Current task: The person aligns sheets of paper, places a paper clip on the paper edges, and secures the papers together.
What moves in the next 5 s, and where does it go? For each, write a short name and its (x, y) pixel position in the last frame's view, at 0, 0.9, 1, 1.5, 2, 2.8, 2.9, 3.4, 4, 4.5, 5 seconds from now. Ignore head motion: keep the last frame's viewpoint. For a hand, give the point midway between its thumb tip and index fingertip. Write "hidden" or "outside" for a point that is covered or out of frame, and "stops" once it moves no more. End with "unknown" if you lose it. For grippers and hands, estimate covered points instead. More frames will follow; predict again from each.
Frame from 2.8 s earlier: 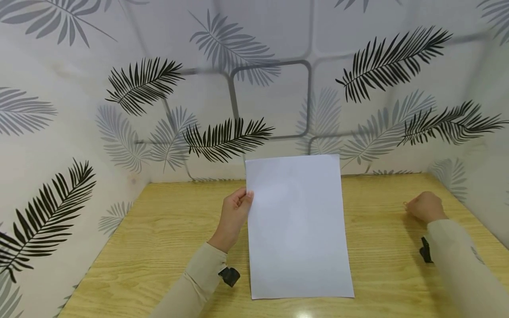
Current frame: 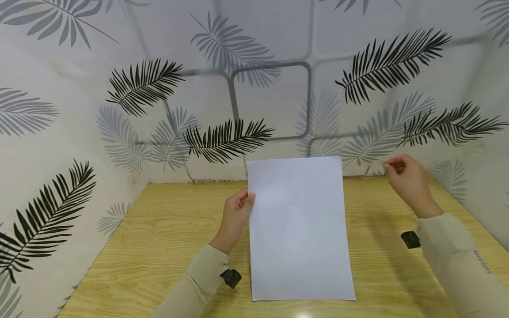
stack of white paper sheets: (299, 228) (300, 229) (300, 230) (302, 231) (302, 231) (305, 234) (305, 234) (306, 235) (308, 236) (311, 237) (312, 239)
red paper clip: (383, 163) (366, 151) (364, 151) (352, 149) (338, 151) (317, 158) (315, 159) (308, 161) (295, 166) (287, 168) (284, 169)
left hand: (258, 190) (259, 190) (259, 190) (260, 191) (262, 192) (264, 193) (265, 193) (266, 193) (268, 193) (272, 194) (273, 195)
right hand: (376, 163) (361, 153) (359, 152) (348, 151) (334, 153) (316, 159) (314, 159) (308, 161) (297, 165) (290, 166) (286, 167)

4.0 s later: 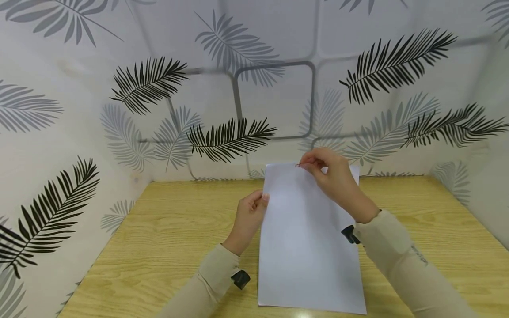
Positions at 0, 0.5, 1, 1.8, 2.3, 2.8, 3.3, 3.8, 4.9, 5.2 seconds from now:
stack of white paper sheets: (310, 236) (313, 237) (315, 239) (315, 242) stops
red paper clip: (298, 165) (290, 167) (287, 168) (289, 169) (290, 170) (290, 172) stops
right hand: (300, 164) (293, 166) (289, 167) (292, 166) (292, 166) (291, 168) (290, 170) stops

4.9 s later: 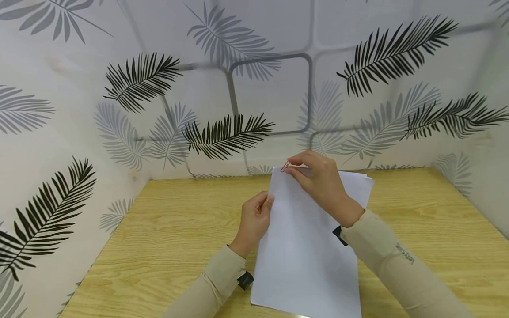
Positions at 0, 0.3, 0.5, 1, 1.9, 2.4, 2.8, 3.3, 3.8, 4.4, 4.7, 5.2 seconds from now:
red paper clip: (285, 167) (284, 168) (284, 169) (282, 173) (283, 171) (277, 169) (275, 169) (274, 170) (274, 173) stops
right hand: (285, 167) (284, 168) (283, 169) (282, 172) (295, 169) (319, 167) (335, 170) (337, 174) (337, 173) (336, 176) (336, 176) (333, 171)

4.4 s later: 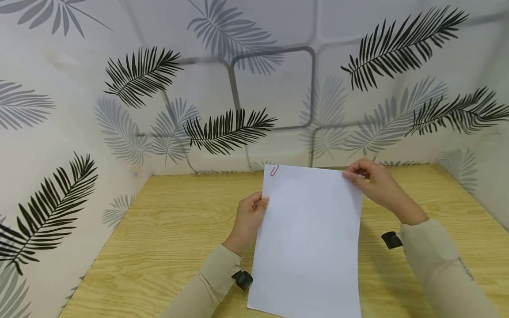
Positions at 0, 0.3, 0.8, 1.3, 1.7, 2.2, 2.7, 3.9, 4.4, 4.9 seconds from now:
stack of white paper sheets: (308, 241) (309, 242) (311, 242) (308, 238) (304, 232) (305, 232) (306, 228) (295, 210) stops
red paper clip: (274, 170) (274, 171) (273, 171) (267, 169) (260, 166) (260, 167) (265, 162) (252, 147) stops
left hand: (271, 194) (271, 195) (271, 194) (267, 193) (262, 192) (262, 193) (263, 198) (256, 198) stops
right hand: (339, 173) (339, 173) (336, 168) (335, 166) (325, 184) (329, 185) (331, 182) (324, 188) (323, 204) (329, 207)

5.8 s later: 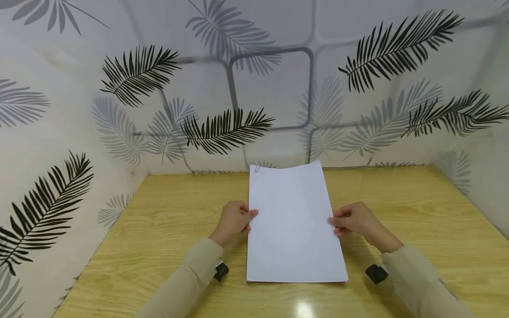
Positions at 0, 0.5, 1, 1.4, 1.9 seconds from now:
red paper clip: (257, 169) (260, 180) stops

